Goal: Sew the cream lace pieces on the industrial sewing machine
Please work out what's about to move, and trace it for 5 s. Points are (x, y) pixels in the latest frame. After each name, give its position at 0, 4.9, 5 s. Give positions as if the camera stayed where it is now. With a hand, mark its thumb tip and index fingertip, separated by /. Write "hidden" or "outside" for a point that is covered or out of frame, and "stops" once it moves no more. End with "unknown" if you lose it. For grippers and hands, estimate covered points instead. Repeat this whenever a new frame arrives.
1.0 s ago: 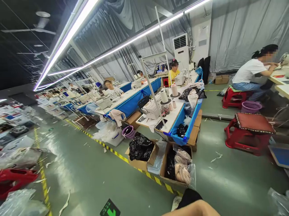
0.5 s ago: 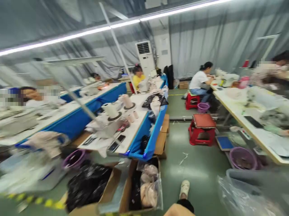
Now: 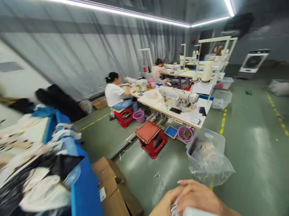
small white device with black screen and cable: (192, 212) (170, 117) (176, 117)
right hand: outside/(179, 215) (184, 117)/(188, 112) (199, 123)/(204, 120)

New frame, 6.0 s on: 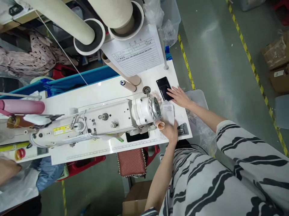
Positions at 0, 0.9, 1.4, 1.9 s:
small white device with black screen and cable: (168, 113) (173, 113) (176, 111) (179, 123)
left hand: (174, 120)/(162, 119) (151, 167)/(149, 159) (133, 189)/(132, 180) (142, 187)/(141, 177)
right hand: (172, 99)/(167, 93) (164, 124)/(168, 111) (166, 126)/(174, 112) (175, 125)/(173, 123)

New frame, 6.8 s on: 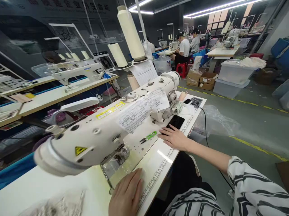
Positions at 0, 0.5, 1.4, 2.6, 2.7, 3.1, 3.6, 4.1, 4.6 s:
cream lace piece: hidden hidden hidden hidden hidden outside outside (124, 206) (126, 198)
left hand: (140, 184)/(142, 171) (141, 177)/(142, 168) (142, 187)/(144, 177) outside outside outside unknown
right hand: (164, 141)/(158, 135) (170, 131)/(164, 127) (187, 98)/(188, 98) (147, 181)/(139, 184) (143, 187)/(134, 191) outside (151, 168)/(142, 163) (138, 159)/(133, 161) (120, 174)/(120, 169)

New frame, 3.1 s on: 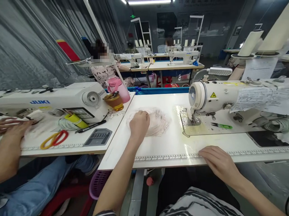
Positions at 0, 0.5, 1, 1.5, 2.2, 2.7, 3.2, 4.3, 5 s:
cream lace piece: (147, 121) (171, 131) (196, 141) (195, 139) (189, 135) (188, 132) (187, 131) (190, 130) (191, 129)
right hand: (206, 157)/(199, 154) (224, 140)/(217, 131) (214, 127)/(207, 125) (196, 125)/(195, 123) (202, 124)/(196, 126) (203, 125)/(193, 123) (202, 124)/(194, 123) stops

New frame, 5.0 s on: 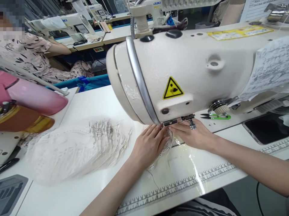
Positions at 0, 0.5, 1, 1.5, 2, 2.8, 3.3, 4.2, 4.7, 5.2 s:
cream lace piece: (163, 147) (163, 146) (154, 138) (158, 132) (163, 140) (163, 141) (165, 141) (167, 138) (163, 140) (163, 139)
left hand: (168, 138)/(168, 126) (168, 138)/(169, 127) (141, 176)/(150, 168) (154, 140)/(162, 142) (155, 143)/(167, 130) (155, 145)/(166, 130) (157, 145)/(166, 128) (159, 145)/(169, 132) (155, 146)/(165, 131) (159, 144)/(165, 129)
right hand: (181, 130)/(171, 128) (180, 130)/(171, 129) (178, 138)/(167, 141) (174, 138)/(167, 137) (176, 134)/(169, 138) (176, 134)/(167, 138) (177, 131)/(169, 134) (178, 132)/(170, 132) (170, 136)/(166, 136) (172, 135)/(166, 136)

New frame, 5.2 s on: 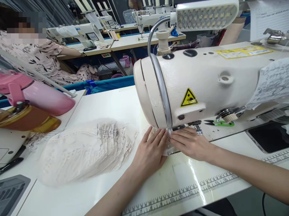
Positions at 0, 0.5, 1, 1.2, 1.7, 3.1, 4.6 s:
cream lace piece: (168, 143) (171, 142) (168, 139) (166, 138) (170, 140) (163, 136) (167, 145)
left hand: (164, 149)/(170, 133) (169, 149)/(171, 133) (170, 148)/(172, 133) (170, 147)/(172, 132) (165, 147)/(172, 138) (165, 150)/(165, 155) (161, 151)/(173, 136)
right hand: (177, 140)/(171, 141) (182, 136)/(175, 136) (184, 133)/(176, 132) (184, 131)/(177, 130) (185, 132)/(176, 131) (172, 152)/(172, 154) (172, 153)/(171, 155)

